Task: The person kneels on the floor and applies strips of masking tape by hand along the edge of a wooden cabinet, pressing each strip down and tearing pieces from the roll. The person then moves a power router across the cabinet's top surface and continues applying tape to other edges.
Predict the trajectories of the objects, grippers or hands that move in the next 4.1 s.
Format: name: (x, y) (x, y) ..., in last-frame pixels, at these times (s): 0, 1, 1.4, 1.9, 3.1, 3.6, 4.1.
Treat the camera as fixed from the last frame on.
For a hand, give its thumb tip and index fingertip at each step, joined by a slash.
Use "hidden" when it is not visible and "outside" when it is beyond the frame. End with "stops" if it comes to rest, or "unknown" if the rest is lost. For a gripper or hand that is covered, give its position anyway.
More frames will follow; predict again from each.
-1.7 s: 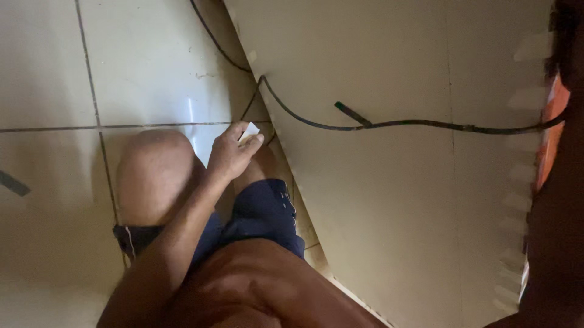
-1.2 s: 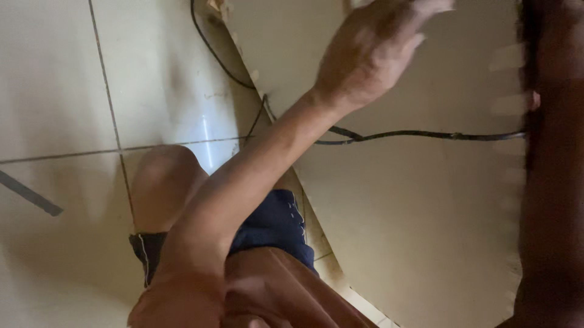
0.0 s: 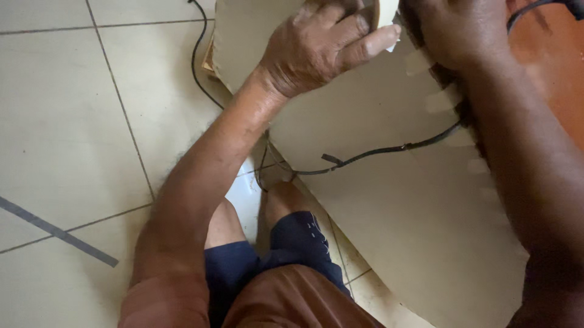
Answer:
roll of masking tape: (372, 13) (342, 27) (350, 5) (319, 62) (317, 101) (210, 139) (259, 85)
left hand: (362, 39)/(389, 33) (349, 50)/outside (353, 20)/outside (359, 13)/(341, 28) (320, 48)/(323, 59) (215, 130)/(207, 111) (270, 94)/(256, 55)
right hand: outside (376, 0)/outside outside outside (355, 23)/outside unknown

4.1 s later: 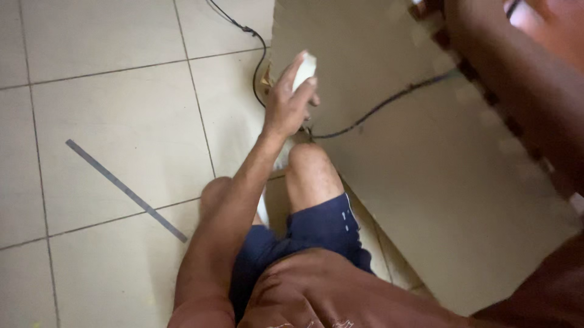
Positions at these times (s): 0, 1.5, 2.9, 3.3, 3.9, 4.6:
roll of masking tape: (304, 77) (355, 25) (347, 65) (346, 62) (355, 121) (270, 157)
left hand: (312, 82)/(302, 55) (370, 51)/outside (378, 28)/(367, 44) (379, 25)/(369, 38) (359, 89)/(361, 99) (261, 133)/(266, 137)

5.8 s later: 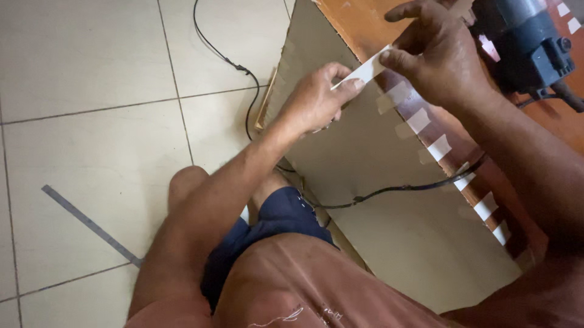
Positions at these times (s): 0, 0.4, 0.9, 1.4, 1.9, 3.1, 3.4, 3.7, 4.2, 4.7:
roll of masking tape: (330, 105) (333, 124) (336, 121) (333, 139) (336, 83) (323, 94) (332, 129) (309, 71) (322, 40) (301, 70)
left hand: (356, 85)/(348, 83) (359, 87)/(354, 99) (355, 84)/(355, 93) (338, 117)/(341, 114) (349, 85)/(334, 35) (339, 54)/(341, 68) (335, 92)/(341, 99) (319, 77)/(313, 50) (338, 44)/(321, 11) (327, 32)/(320, 45)
right hand: (384, 59)/(391, 21) (369, 70)/(391, 4) (363, 81)/(375, 20) (355, 91)/(367, 7) (362, 68)/(362, 21) (350, 52)/outside (350, 56)/outside (338, 55)/outside (351, 11)/outside (348, 17)/outside

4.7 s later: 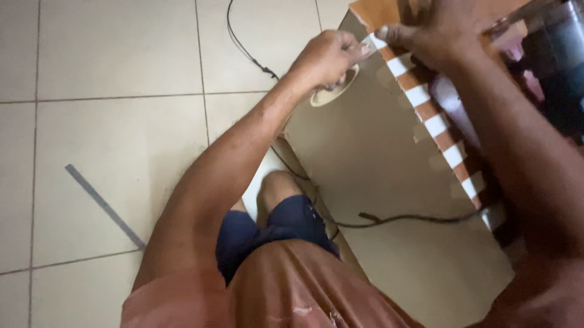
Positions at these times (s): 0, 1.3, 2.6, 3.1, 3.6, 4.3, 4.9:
roll of masking tape: (335, 85) (342, 55) (323, 35) (329, 80) (344, 88) (339, 83) (344, 89)
left hand: (366, 51)/(356, 62) (359, 71)/(372, 28) (339, 9)/(336, 20) (345, 48)/(341, 52) (353, 20)/(352, 33) (348, 24)/(350, 19) (353, 24)/(358, 25)
right hand: (387, 39)/(420, 12) (366, 63)/outside outside (383, 44)/(383, 20) (376, 49)/(378, 24) (357, 18)/(360, 13) (361, 18)/(364, 15)

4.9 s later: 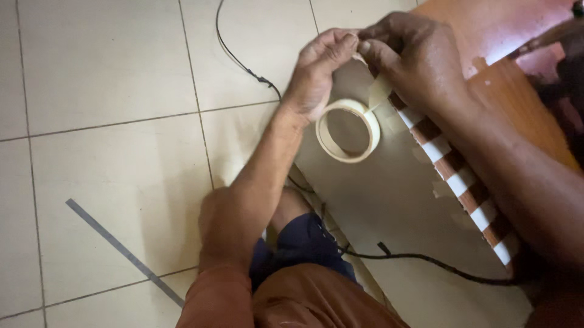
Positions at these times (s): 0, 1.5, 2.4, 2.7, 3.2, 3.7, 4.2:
roll of masking tape: (348, 130) (410, 133) outside outside outside outside hidden
blue power router: (564, 87) (564, 87) (564, 87) (571, 82) (571, 30) (479, 10) outside
left hand: (354, 47)/(360, 45) (265, 143)/(266, 140) (440, 172)/(452, 160) (576, 93)/outside (559, 74)/outside unknown
right hand: (363, 42)/(367, 37) (444, 144)/(450, 112) outside outside outside outside outside

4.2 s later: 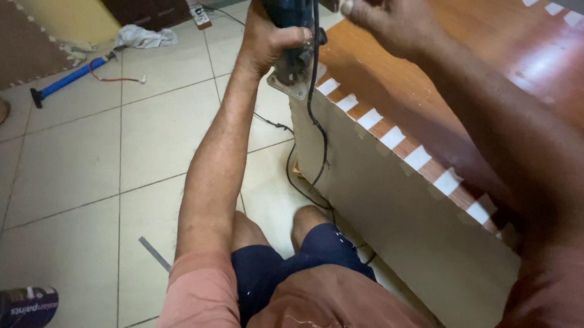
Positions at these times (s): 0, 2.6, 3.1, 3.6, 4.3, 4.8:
blue power router: (294, 32) (278, 43) (275, 35) outside (337, 28) (346, 38)
left hand: (304, 37)/(304, 12) (294, 34)/(292, 35) (297, 48)/(285, 21) (332, 26)/outside (349, 64)/outside (351, 58)/outside

